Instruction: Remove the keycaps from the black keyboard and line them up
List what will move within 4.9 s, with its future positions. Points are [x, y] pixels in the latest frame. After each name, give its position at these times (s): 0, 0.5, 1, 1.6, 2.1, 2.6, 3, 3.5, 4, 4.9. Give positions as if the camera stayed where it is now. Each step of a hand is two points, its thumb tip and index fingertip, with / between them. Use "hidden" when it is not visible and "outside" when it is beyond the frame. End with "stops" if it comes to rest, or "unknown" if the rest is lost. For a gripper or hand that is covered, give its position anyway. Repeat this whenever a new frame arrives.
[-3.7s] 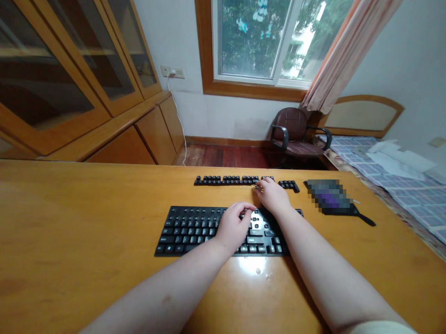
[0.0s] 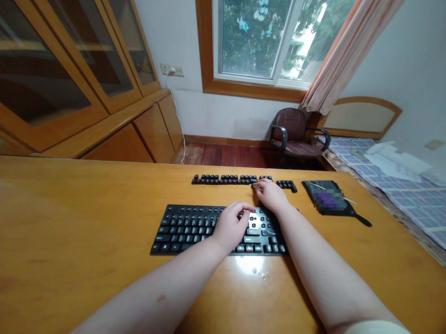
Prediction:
wire keycap puller: [258, 187] [256, 185] [256, 186] [257, 186] [273, 176] [263, 184] [261, 187] [261, 187] [263, 181] [258, 203]
right hand: [256, 188]/[253, 186] [260, 187]/[256, 177] [257, 186]/[255, 180] [258, 186]/[255, 181] [276, 176]/[270, 175] [264, 185]/[259, 185] [261, 188]/[256, 187] [260, 187]/[256, 189] [263, 179]/[261, 182] [253, 192]/[255, 205]

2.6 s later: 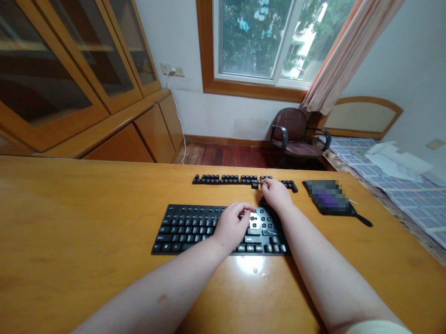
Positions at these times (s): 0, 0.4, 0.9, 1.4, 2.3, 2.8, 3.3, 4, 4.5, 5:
wire keycap puller: [263, 184] [261, 187] [261, 187] [264, 181] [259, 203] [249, 202] [259, 201] [259, 206] [259, 205] [264, 201]
right hand: [265, 185]/[260, 185] [262, 188]/[256, 187] [261, 187]/[256, 189] [264, 180]/[261, 182] [254, 192]/[256, 205] [238, 208]/[247, 215] [248, 201]/[253, 210] [251, 197]/[254, 211] [254, 196]/[256, 211] [267, 181]/[264, 198]

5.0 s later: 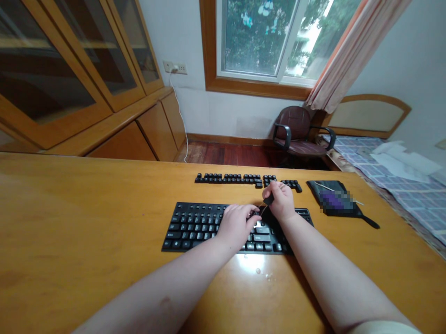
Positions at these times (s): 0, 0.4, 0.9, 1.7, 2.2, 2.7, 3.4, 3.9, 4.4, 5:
wire keycap puller: [268, 200] [270, 194] [252, 199] [257, 191] stops
black keycap: [259, 215] [248, 214] [244, 201] [254, 192] stops
left hand: [260, 219]/[259, 213] [257, 215]/[256, 202] [247, 203]/[242, 199] [245, 204]/[247, 201] [246, 204]/[248, 202] stops
right hand: [271, 181]/[267, 197] [276, 174]/[269, 189] [253, 205]/[245, 197] [255, 194]/[257, 193] [256, 194]/[256, 194] [257, 191]/[256, 192] [255, 191]/[253, 187] [256, 192]/[255, 194] stops

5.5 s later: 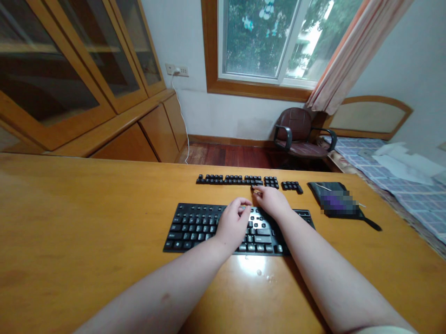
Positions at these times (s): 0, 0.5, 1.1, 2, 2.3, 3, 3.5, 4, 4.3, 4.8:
wire keycap puller: [258, 191] [259, 190] [258, 191] [258, 204] [256, 208] [272, 196] [259, 206] [256, 209] [264, 206] [259, 207]
left hand: [248, 208]/[251, 206] [248, 208]/[251, 206] [248, 208]/[251, 206] [245, 211]/[251, 206] [248, 222]/[255, 217] [251, 216]/[258, 214] [246, 218]/[254, 213] [249, 224]/[253, 217] [254, 224]/[256, 222] [250, 228]/[258, 214]
right hand: [256, 193]/[254, 189] [258, 192]/[258, 183] [256, 192]/[255, 186] [253, 196]/[253, 209] [248, 204]/[250, 215] [285, 178]/[271, 192] [256, 199]/[254, 212] [248, 207]/[252, 216] [268, 187]/[262, 203] [254, 198]/[256, 207]

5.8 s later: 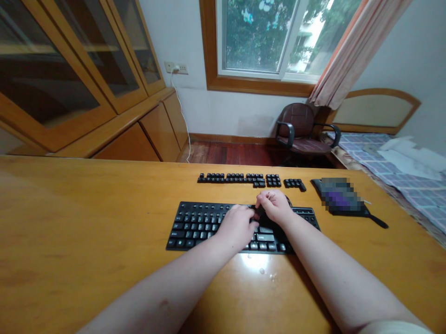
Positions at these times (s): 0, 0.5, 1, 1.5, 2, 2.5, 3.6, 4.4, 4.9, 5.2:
wire keycap puller: [261, 208] [262, 208] [264, 208] [264, 208] [264, 208] [264, 209] [267, 211] [275, 205] [277, 196] [283, 198]
black keycap: hidden hidden hidden hidden hidden hidden hidden hidden [258, 217] [247, 209]
left hand: [256, 223]/[258, 221] [258, 222]/[259, 219] [258, 222]/[258, 218] [259, 223]/[258, 219] [258, 222]/[257, 218] [258, 222]/[259, 217] [257, 221]/[256, 220] [259, 222]/[260, 214] [263, 225]/[262, 209] [257, 214]/[255, 205]
right hand: [256, 196]/[258, 209] [261, 193]/[259, 207] [263, 192]/[261, 206] [264, 193]/[261, 207] [265, 192]/[261, 206] [264, 194]/[262, 207] [253, 213]/[256, 217] [261, 203]/[263, 212] [270, 189]/[268, 200] [275, 193]/[268, 195]

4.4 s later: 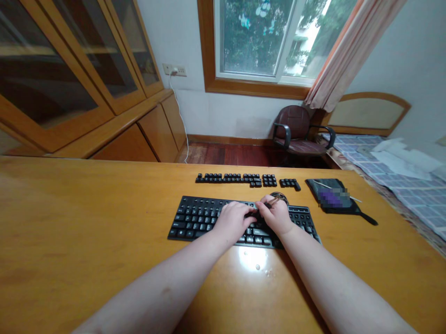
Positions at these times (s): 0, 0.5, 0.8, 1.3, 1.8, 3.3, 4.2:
wire keycap puller: [270, 203] [272, 194] [278, 197] [261, 209] [266, 185] [251, 182] [256, 196]
black keycap: hidden [254, 215] [243, 208] [249, 205] [259, 182] [247, 184] [246, 185]
left hand: [255, 220]/[256, 212] [259, 223]/[258, 208] [253, 212]/[251, 204] [250, 207]/[244, 202] [242, 198]/[246, 200] unknown
right hand: [257, 202]/[258, 210] [265, 189]/[264, 199] [270, 192]/[264, 194] [253, 210]/[247, 202] [259, 186]/[256, 181] [249, 186]/[249, 184] [250, 195]/[247, 203]

